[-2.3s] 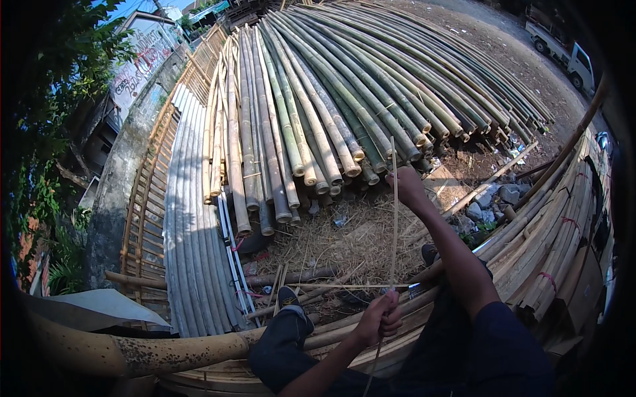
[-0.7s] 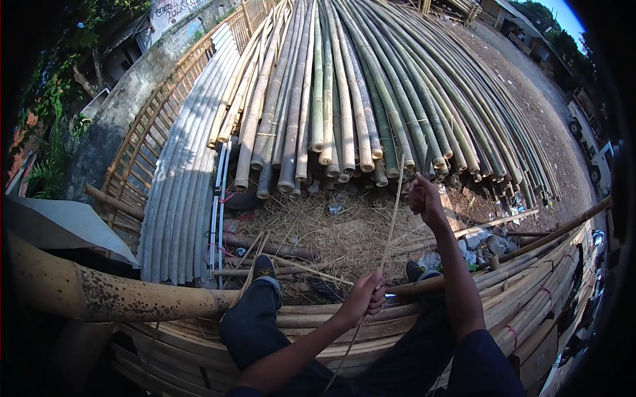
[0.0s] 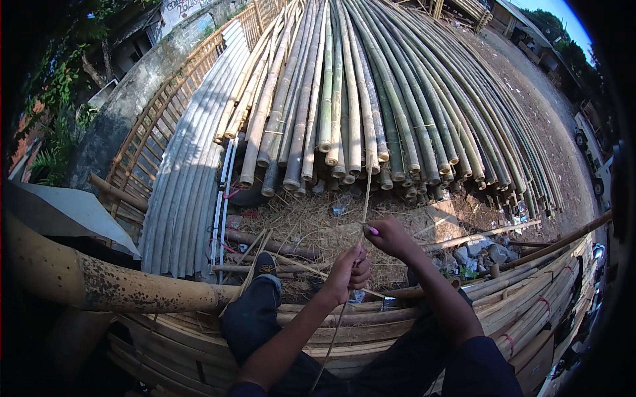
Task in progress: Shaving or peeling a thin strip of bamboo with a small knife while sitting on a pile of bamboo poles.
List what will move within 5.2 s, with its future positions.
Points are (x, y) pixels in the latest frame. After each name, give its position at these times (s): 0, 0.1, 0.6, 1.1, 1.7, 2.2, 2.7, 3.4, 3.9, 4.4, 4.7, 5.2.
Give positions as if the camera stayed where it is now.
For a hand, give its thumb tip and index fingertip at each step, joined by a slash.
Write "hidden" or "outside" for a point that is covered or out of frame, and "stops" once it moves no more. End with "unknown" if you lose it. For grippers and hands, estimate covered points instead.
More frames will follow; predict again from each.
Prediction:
thin bamboo strip: (354, 264) (353, 265) (396, 285) (356, 267) (366, 274) (372, 276) (366, 270) (356, 278) (372, 303) (394, 279) (421, 236) (453, 208)
small knife with pink handle: (370, 229) (359, 244) (422, 189) (374, 222) (375, 229) (393, 206) (422, 182) (415, 185) (445, 182) (517, 197) (537, 209) (546, 210)
left hand: (357, 240)/(357, 258) (357, 242)/(358, 259) (395, 282)/(391, 299) (363, 247)/(364, 263) (369, 260)/(367, 277) (376, 270)/(372, 287) (372, 264)/(367, 278) (365, 259)/(368, 273) (361, 319)/(366, 318) (349, 296)/(352, 292) (373, 235)/(374, 232) (370, 203)/(373, 200)
right hand: (365, 231)/(373, 232) (361, 245)/(368, 241) (413, 184)/(417, 198) (370, 224)/(378, 225) (373, 228)/(382, 228) (394, 206)/(400, 208) (413, 179)/(406, 187) (403, 187)/(400, 192) (435, 179)/(429, 185) (517, 187)/(508, 185) (538, 204)/(533, 200) (544, 212)/(536, 203)

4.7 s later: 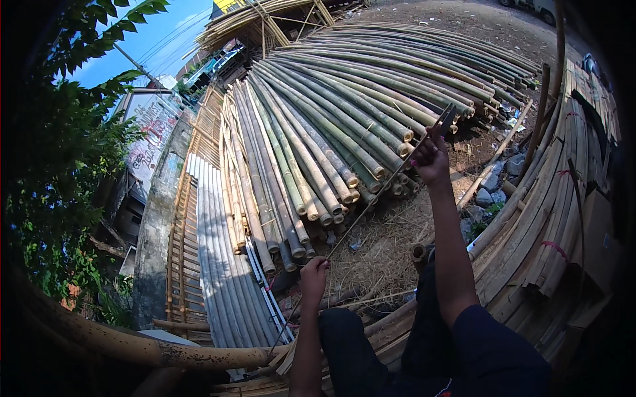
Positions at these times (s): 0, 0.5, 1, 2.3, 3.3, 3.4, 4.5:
thin bamboo strip: (343, 241) (361, 202) (356, 218) (350, 212) (339, 237) (339, 238) (336, 231)
small knife with pink handle: (442, 130) (440, 126) (390, 148) (372, 165) (339, 215) stops
left hand: (324, 260)/(325, 257) (320, 238)/(321, 234) (339, 253)/(340, 250) (347, 242)/(348, 241) (345, 241)/(345, 240) (345, 240)/(345, 240) (309, 228)/(305, 222)
right hand: (439, 125)/(429, 128) (440, 129)/(423, 133) (391, 149)/(380, 161) (357, 172)/(358, 176) (334, 224)/(336, 224) stops

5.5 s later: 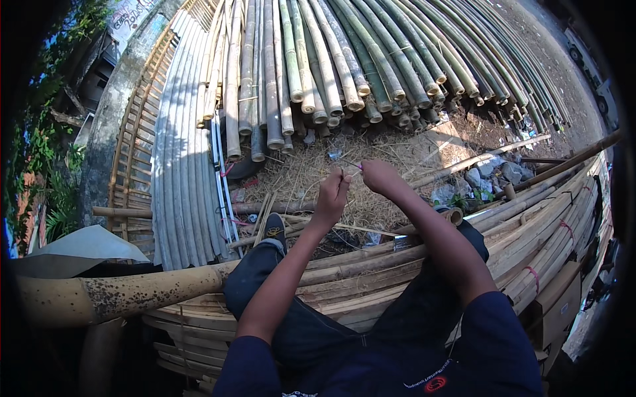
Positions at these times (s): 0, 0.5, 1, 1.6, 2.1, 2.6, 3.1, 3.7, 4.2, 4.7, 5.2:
thin bamboo strip: (343, 179) (341, 192) (339, 194) (336, 197) (332, 185) (340, 200) (336, 179) (317, 173) (299, 168) (298, 131) (347, 139)
small knife with pink handle: (357, 166) (369, 163) (368, 169) (355, 195) (358, 196) (367, 194) (355, 159) (334, 164) (329, 160) (350, 128) (345, 156)
left hand: (348, 172)/(346, 177) (346, 184)/(336, 187) (341, 191)/(338, 188) (336, 190)/(332, 186) (320, 186)/(324, 182) (315, 208)/(316, 202) (302, 187)/(303, 182) (302, 169)/(308, 164) (293, 156)/(299, 152) (298, 144)/(305, 138) (340, 158)/(343, 156)
right hand: (367, 170)/(367, 170) (376, 166)/(378, 167) (373, 176)/(376, 176) (357, 199)/(363, 199) (359, 199)/(365, 200) (370, 195)/(375, 195) (348, 168)/(353, 169) (325, 166)/(328, 170) (321, 183)/(327, 171) (341, 135)/(347, 141) (347, 154)/(356, 148)

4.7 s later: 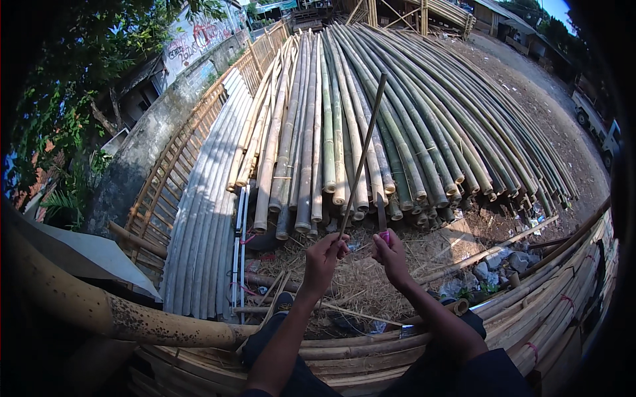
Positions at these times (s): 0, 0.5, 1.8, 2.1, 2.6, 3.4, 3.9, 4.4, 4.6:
thin bamboo strip: (343, 228) (381, 240) (379, 241) (395, 279) (402, 241) (399, 247) (390, 241) (412, 274) (398, 257)
small knife with pink handle: (384, 230) (376, 253) (378, 257) (482, 206) (390, 259) (445, 212) (388, 251) (483, 198) (484, 198)
left hand: (342, 239)/(347, 235) (373, 255)/(375, 253) (371, 263)/(369, 262) (383, 287)/(384, 286) (389, 259)/(388, 258) (390, 262)/(392, 267) (382, 254)/(382, 266) (401, 277)/(395, 291) (392, 263)/(388, 274)
right hand: (376, 236)/(379, 241) (379, 252)/(386, 247) (389, 243)/(395, 245) (472, 203)/(474, 217) (398, 257)/(404, 256) (434, 209)/(432, 219) (393, 251)/(398, 249) (469, 193)/(470, 208) (472, 192)/(472, 209)

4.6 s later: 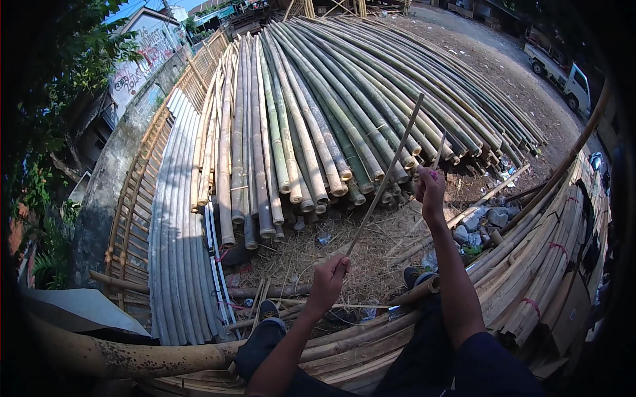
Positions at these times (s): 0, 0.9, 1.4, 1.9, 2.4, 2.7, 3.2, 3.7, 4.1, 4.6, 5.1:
thin bamboo strip: (352, 248) (377, 269) (357, 239) (352, 224) (349, 230) (347, 238) (349, 240) (346, 238) (349, 232) (355, 237) (348, 228)
small knife with pink handle: (435, 168) (433, 167) (388, 191) (353, 232) (348, 240) (358, 217) (425, 169) (394, 188) (350, 239) (401, 187) (353, 230)
left hand: (346, 256)/(346, 267) (367, 274)/(364, 290) (352, 243)/(358, 250) (343, 240)/(347, 248) (344, 247)/(348, 256) (347, 249)/(350, 258) (344, 253)/(349, 261) (339, 234)/(347, 244) (342, 243)/(349, 253) (346, 248)/(349, 260) (341, 244)/(344, 258)
right hand: (420, 164)/(424, 181) (422, 162)/(425, 178) (375, 192)/(365, 203) (359, 232)/(365, 229) (355, 233)/(362, 229) (367, 205)/(375, 205) (413, 167)/(409, 182) (377, 192)/(373, 204) (353, 233)/(360, 228) (391, 189)/(400, 194) (362, 215)/(368, 213)

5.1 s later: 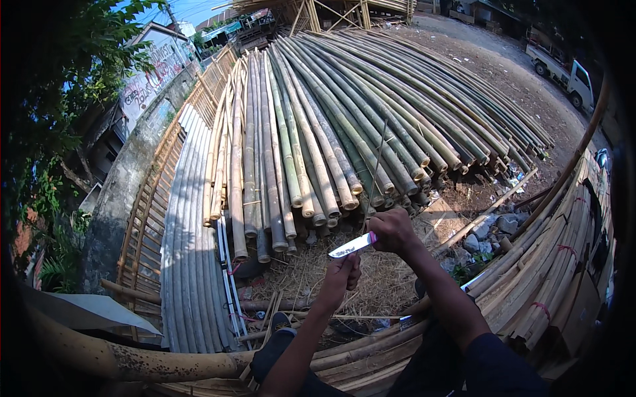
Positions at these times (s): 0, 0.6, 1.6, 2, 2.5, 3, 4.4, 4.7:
thin bamboo strip: (360, 238) (369, 253) (361, 240) (379, 266) (331, 239) (353, 247) (358, 261) (356, 257)
small knife with pink handle: (365, 240) (428, 174) (361, 249) (447, 170) (391, 200) (353, 254) (361, 237) (364, 245)
left hand: (353, 254)/(356, 268) (362, 260)/(363, 271) (355, 258)/(357, 274) (374, 270)/(376, 280) (332, 242)/(343, 242) (350, 256)/(356, 263) (357, 255)/(365, 263) (354, 257)/(358, 271)
right hand: (373, 226)/(379, 224) (421, 174)/(415, 187) (364, 239)/(370, 235) (436, 165)/(435, 184) (379, 199)/(388, 209) (358, 248)/(363, 243) (354, 238)/(361, 238) (362, 237)/(372, 236)

